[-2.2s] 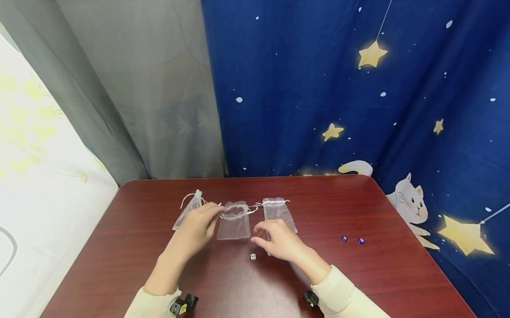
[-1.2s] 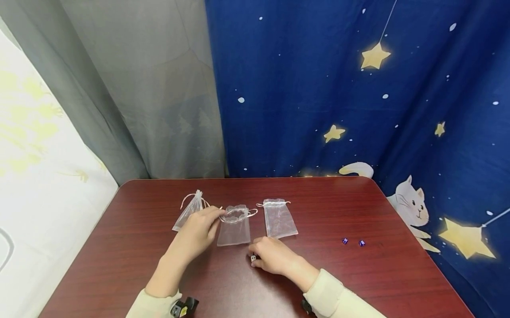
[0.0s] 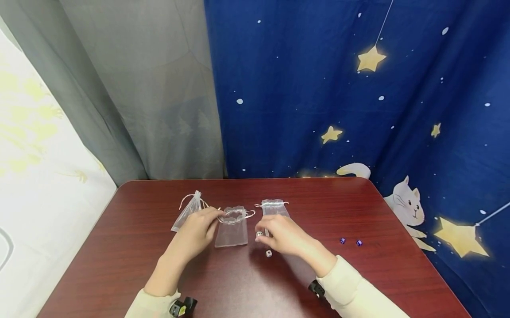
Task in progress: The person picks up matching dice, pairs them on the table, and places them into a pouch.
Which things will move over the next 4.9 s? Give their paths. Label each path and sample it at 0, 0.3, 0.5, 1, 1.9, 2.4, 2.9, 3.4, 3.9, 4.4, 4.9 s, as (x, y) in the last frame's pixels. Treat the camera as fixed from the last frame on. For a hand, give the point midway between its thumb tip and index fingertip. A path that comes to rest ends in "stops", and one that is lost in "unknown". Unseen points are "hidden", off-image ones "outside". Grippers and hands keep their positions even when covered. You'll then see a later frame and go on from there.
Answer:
white die: (259, 234) (261, 223) (262, 217) (257, 211) (242, 211) (235, 243) (232, 243) (231, 242) (237, 246) stops
left hand: (216, 217) (216, 217) (216, 217) (218, 218) (227, 216) (224, 218) (222, 218) stops
right hand: (252, 238) (254, 228) (254, 222) (249, 214) (235, 213) (238, 213) (251, 212) (260, 221) (258, 237) (257, 249) (258, 254)

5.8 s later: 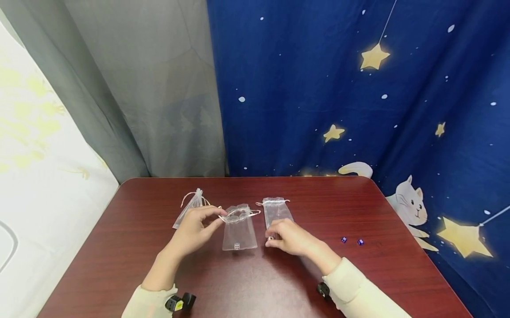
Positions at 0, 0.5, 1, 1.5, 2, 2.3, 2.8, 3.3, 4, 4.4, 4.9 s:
white die: (237, 246) (236, 245) (237, 244) (242, 247) (244, 243) (242, 241) (236, 242) (241, 234) (243, 226) (239, 228) (236, 229)
white die: (270, 238) (263, 218) (256, 210) (248, 207) (235, 242) (236, 241) (230, 241) (235, 234) (237, 226) (233, 228) (231, 229)
sheer white drawstring pouch: (239, 228) (238, 227) (239, 227) (244, 230) (238, 229) (237, 226) (233, 226) (233, 218) (236, 212) (232, 216) (228, 214)
left hand: (219, 220) (218, 220) (220, 220) (227, 220) (229, 219) (228, 219) (227, 217) (216, 205) (197, 198) (190, 202) (192, 203)
right hand: (262, 244) (255, 223) (248, 212) (240, 209) (240, 209) (246, 206) (248, 210) (261, 202) (275, 194) (269, 199) (255, 198)

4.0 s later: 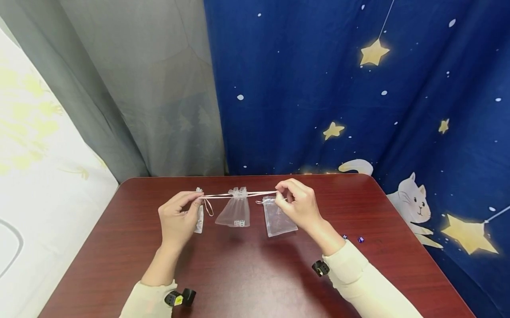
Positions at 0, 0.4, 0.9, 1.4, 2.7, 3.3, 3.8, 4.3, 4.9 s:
left hand: (196, 195) (189, 200) (192, 201) (203, 199) (259, 226) (268, 245) (265, 248) stops
right hand: (275, 191) (269, 197) (255, 196) (260, 193) (307, 205) (318, 212) (327, 219) (329, 232) (335, 240)

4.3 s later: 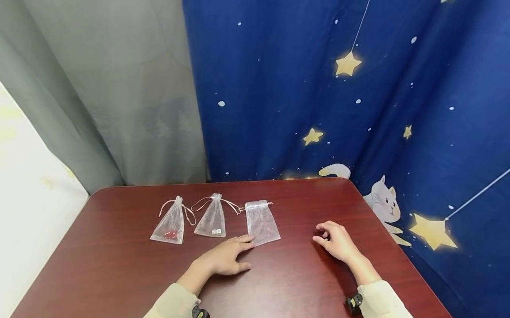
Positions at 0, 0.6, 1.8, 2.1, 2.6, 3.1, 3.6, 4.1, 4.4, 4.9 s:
blue die: hidden (328, 240) (326, 239) (319, 235) (300, 233) (283, 242) (263, 259) (260, 266) stops
right hand: (310, 235) (317, 242) (317, 242) (309, 239) (293, 237) (275, 246) (257, 262) (253, 270) (254, 267) (295, 237)

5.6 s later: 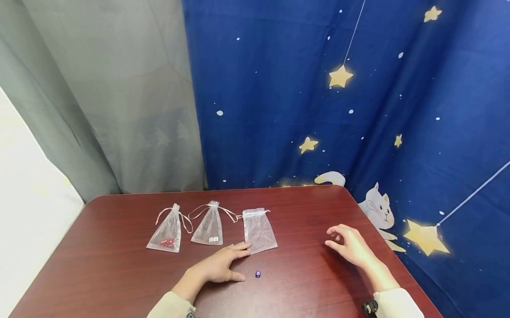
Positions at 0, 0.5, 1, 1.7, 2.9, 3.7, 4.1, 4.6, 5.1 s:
blue die: hidden hidden (339, 248) (339, 247) (314, 236) (290, 242) (279, 255) (276, 267) (276, 267)
right hand: (323, 240) (329, 245) (331, 251) (331, 251) (307, 240) (284, 246) (272, 258) (269, 272) (268, 271)

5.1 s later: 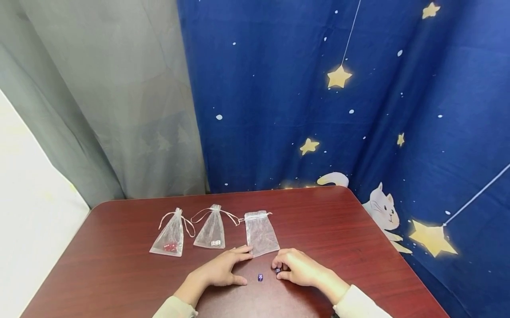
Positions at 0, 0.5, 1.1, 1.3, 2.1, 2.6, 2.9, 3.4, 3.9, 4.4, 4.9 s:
sheer white drawstring pouch: (261, 233) (261, 233) (261, 233) (260, 232) (264, 231) (261, 233) (258, 227) (258, 219) (263, 215) (262, 223) (261, 224)
left hand: (247, 270) (248, 258) (242, 234) (241, 231) (248, 231) (246, 230) (243, 224) (243, 218) (247, 221) (246, 226) (240, 212)
right hand: (270, 274) (273, 256) (269, 240) (268, 234) (269, 228) (271, 229) (272, 228) (275, 223) (274, 216) (271, 222) (269, 222)

